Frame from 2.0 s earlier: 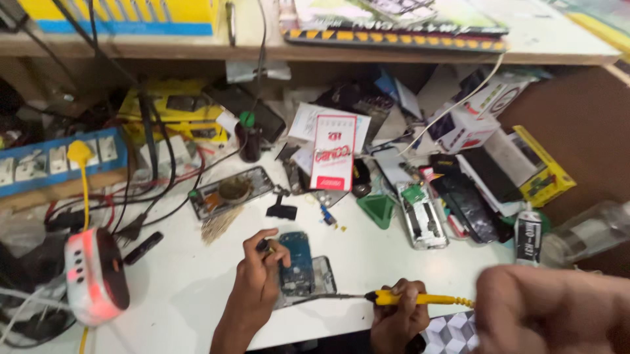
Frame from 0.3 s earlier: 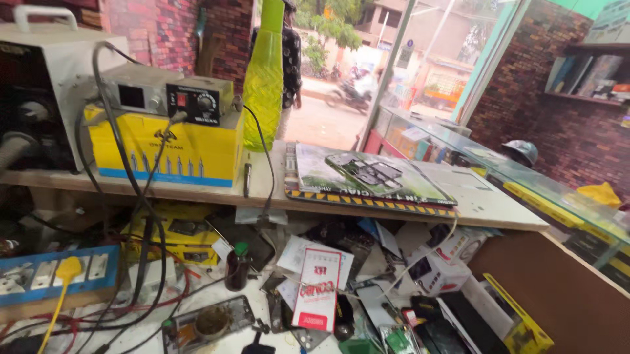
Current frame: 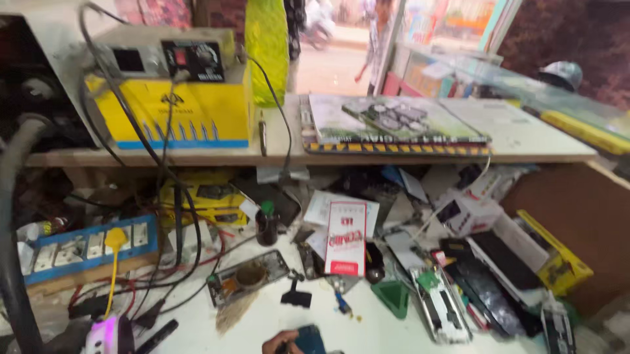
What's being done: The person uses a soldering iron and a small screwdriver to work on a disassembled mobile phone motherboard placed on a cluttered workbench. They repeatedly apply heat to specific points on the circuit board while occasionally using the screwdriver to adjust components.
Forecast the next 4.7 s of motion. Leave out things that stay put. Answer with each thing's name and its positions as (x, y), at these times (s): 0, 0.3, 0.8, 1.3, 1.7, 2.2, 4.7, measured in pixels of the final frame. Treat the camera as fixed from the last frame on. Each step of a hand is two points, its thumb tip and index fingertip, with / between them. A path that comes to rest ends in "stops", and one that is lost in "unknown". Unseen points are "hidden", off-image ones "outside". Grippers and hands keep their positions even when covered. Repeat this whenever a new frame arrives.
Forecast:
small black and green screwdriver: hidden (281, 329) (279, 339) (281, 346) outside outside hidden
left hand: (298, 321)/(297, 309) (286, 342)/(285, 321) (286, 342)/(287, 316) (287, 352)/(285, 321) outside/(272, 337) outside/(267, 331) (286, 320)/(286, 310)

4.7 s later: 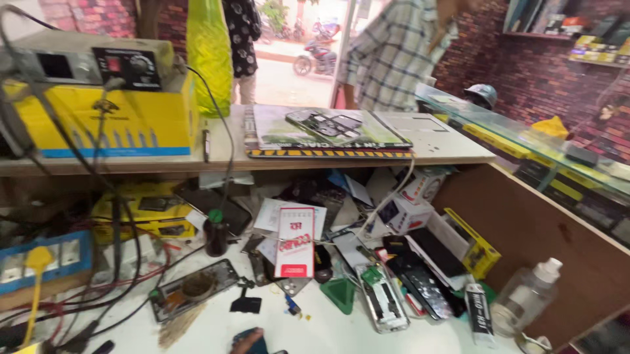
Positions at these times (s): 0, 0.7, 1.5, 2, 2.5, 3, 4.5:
small black and green screwdriver: hidden outside outside outside outside (259, 335) (240, 338)
left hand: (261, 320)/(260, 310) outside/(244, 348) outside/(238, 347) outside/(242, 348) outside/(248, 344) outside/(260, 348) (247, 338)/(248, 342)

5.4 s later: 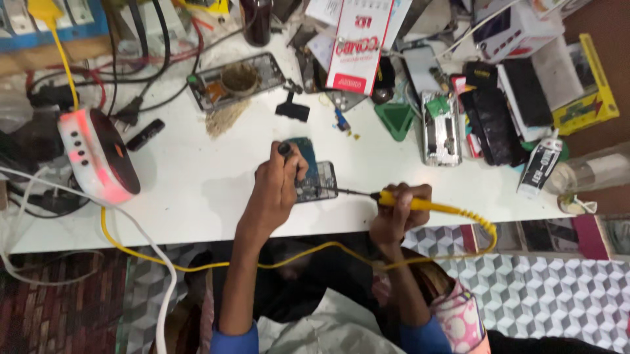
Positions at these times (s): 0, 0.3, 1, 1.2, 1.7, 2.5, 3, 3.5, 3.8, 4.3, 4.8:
yellow soldering iron: (388, 199) (385, 203) (413, 183) (394, 192) (384, 199) (388, 199) (390, 193) (394, 199) (394, 201) (386, 202) (383, 202)
small black and green screwdriver: (286, 152) (283, 151) (280, 161) (278, 162) (282, 160) (280, 164) (282, 163) (280, 163) (286, 163) stops
left hand: (295, 153)/(293, 157) (293, 154)/(293, 156) (291, 160)/(294, 157) (291, 158)/(293, 157) (294, 162)/(293, 161) (293, 165)/(292, 163) (295, 165)/(292, 166) (292, 165)/(290, 168) (296, 164)/(294, 166) stops
right hand: (407, 193)/(404, 194) (404, 200)/(400, 203) (449, 185)/(428, 182) (429, 191)/(415, 191) (407, 211)/(403, 212) (417, 204)/(406, 195) (415, 202)/(406, 195) (426, 201)/(413, 198) (426, 204)/(414, 200) (413, 215)/(405, 209) (410, 207)/(403, 204)

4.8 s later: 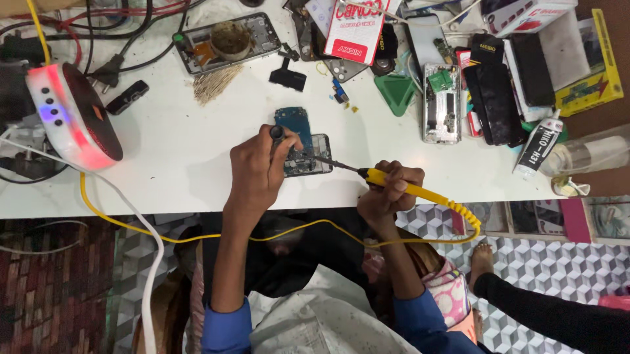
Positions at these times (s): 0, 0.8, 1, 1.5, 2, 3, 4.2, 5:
yellow soldering iron: (376, 176) (367, 176) (355, 169) (359, 158) (389, 158) (414, 160) (396, 157) (377, 210)
right hand: (404, 181)/(397, 179) (391, 175)/(386, 182) (371, 161)/(368, 169) (376, 138)/(368, 152) (416, 157)/(406, 162) (452, 156)/(429, 162) (422, 138)/(407, 154) (396, 201)/(390, 207)

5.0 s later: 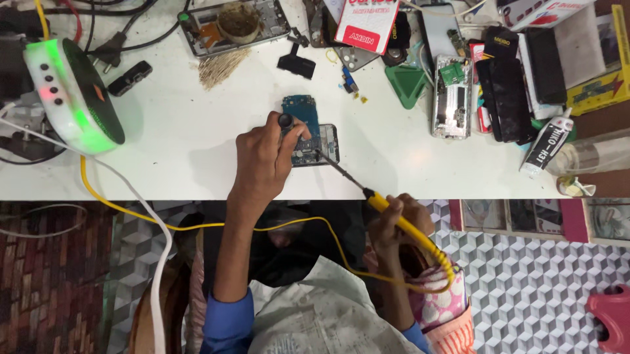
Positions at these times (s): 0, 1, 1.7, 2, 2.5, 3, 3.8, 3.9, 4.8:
yellow soldering iron: (379, 203) (373, 210) (443, 184) (447, 150) (423, 125) (438, 136) (433, 154) (426, 153) (438, 151)
small black and green screwdriver: (286, 124) (283, 122) (279, 114) (279, 116) (280, 114) (274, 118) stops
left hand: (297, 124)/(295, 125) (296, 122)/(293, 126) (294, 117)/(288, 120) (293, 117)/(290, 120) (294, 116)/(290, 120) (287, 119)/(284, 124) (281, 120)/(279, 122) stops
right hand: (399, 195)/(392, 201) (391, 214)/(390, 211) (470, 193)/(451, 186) (455, 157)/(465, 165) (431, 147)/(440, 137) (452, 162)/(454, 144) (430, 177)/(426, 169) (424, 179)/(418, 168) (454, 179)/(456, 166)

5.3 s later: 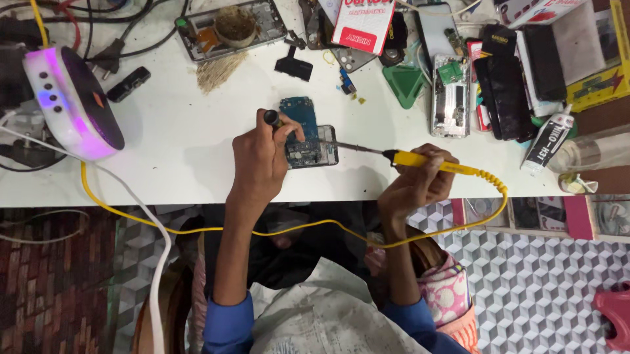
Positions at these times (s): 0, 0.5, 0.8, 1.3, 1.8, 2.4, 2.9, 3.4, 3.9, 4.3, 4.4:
yellow soldering iron: (407, 159) (411, 161) (403, 168) (401, 167) (398, 168) (394, 170) (395, 173) (398, 170) stops
small black and green screwdriver: (275, 120) (274, 123) (274, 123) (275, 119) (273, 119) (275, 118) (269, 109) (270, 114) (261, 112) (247, 103) (247, 103)
left hand: (288, 119)/(284, 121) (287, 120)/(285, 121) (289, 120)/(284, 122) (287, 119)/(282, 122) (286, 118)/(283, 122) (285, 122)/(283, 122) (283, 115)/(281, 114) (283, 116)/(279, 116) (256, 143)/(284, 119) (213, 131)/(226, 94) (193, 116)/(182, 81)
right hand: (444, 158)/(437, 151) (446, 163)/(439, 156) (438, 171)/(430, 167) (438, 173)/(422, 168) (433, 169)/(420, 169) (428, 171)/(413, 172) (429, 171)/(413, 173) stops

